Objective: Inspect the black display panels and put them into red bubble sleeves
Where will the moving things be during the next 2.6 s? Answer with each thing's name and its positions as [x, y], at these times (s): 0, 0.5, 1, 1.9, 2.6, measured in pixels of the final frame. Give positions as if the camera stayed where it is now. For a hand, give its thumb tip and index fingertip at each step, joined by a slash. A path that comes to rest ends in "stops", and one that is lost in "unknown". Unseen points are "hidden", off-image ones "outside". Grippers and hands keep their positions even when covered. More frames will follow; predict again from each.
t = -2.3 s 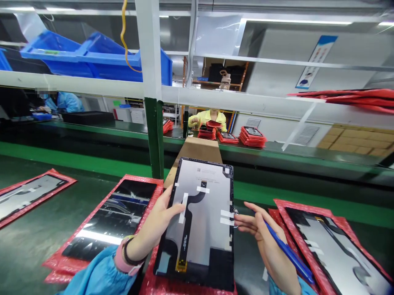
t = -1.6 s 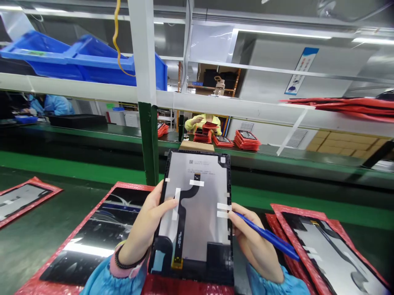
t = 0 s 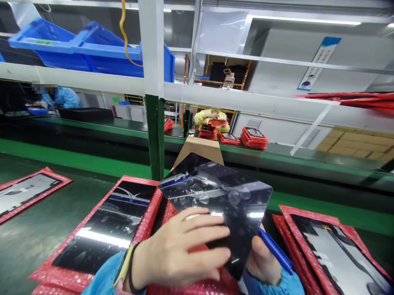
black display panel with silver back: [219, 201] [229, 205] [211, 204] [192, 207] [186, 217]
blue pen: [274, 250] [288, 264] [268, 258] [267, 264] [271, 257]
left hand: [209, 262]/[236, 259] [177, 190]/[176, 195] [159, 177]/[161, 175] [143, 170]/[144, 172] [148, 171]/[146, 171]
right hand: [251, 234]/[232, 209] [268, 244]/[244, 223] [248, 239]/[231, 217] [229, 244]/[226, 224] [235, 235]/[227, 225]

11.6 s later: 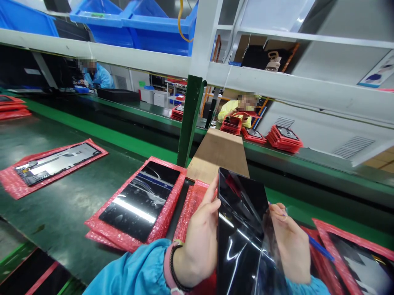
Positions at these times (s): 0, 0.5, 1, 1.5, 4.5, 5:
black display panel with silver back: [247, 239] [248, 240] [247, 242] [243, 246] [138, 201] [142, 204]
blue pen: [315, 244] [318, 244] [302, 233] [288, 224] [296, 275] [277, 293]
left hand: [220, 198]/[221, 175] [220, 196]/[218, 175] [219, 196]/[216, 175] [211, 191]/[220, 176] [138, 181]/[138, 173] [192, 231]/[192, 216]

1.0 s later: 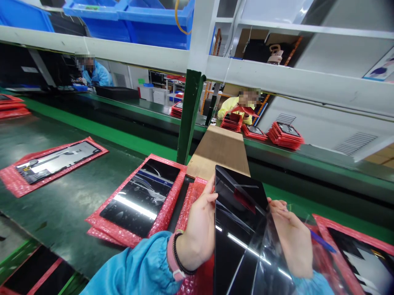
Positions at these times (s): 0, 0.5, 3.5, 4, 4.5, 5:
black display panel with silver back: [246, 238] [250, 254] [139, 200] [149, 210] stops
blue pen: [302, 229] [288, 220] [295, 269] [276, 287] [269, 281] [307, 285]
left hand: [218, 193]/[216, 172] [210, 188]/[219, 173] [138, 178]/[138, 170] [192, 228]/[193, 213] [192, 223]/[192, 209] [215, 225]/[213, 206]

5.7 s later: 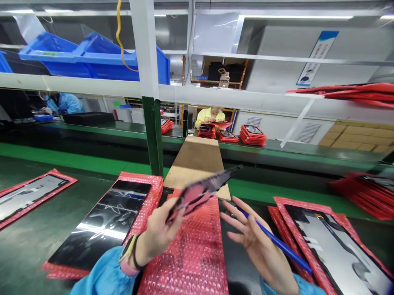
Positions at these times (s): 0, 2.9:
black display panel with silver back: [202, 190] [183, 212]
blue pen: [274, 238] [267, 252]
left hand: [180, 209]/[185, 199] [140, 170]/[140, 170]
right hand: [249, 213]/[235, 199] [233, 236]/[219, 226]

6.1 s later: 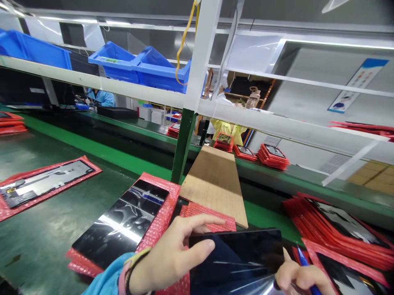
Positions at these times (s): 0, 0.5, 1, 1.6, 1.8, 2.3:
black display panel with silver back: [237, 266] [239, 279] [241, 275] [249, 279] [246, 277] [209, 281]
blue pen: hidden hidden [309, 278] [301, 265] [295, 262] [251, 257]
left hand: [215, 244]/[223, 221] [228, 249]/[239, 263] [216, 243]/[244, 229] [219, 208]/[235, 212] [215, 202]/[230, 205] [186, 252]/[183, 245]

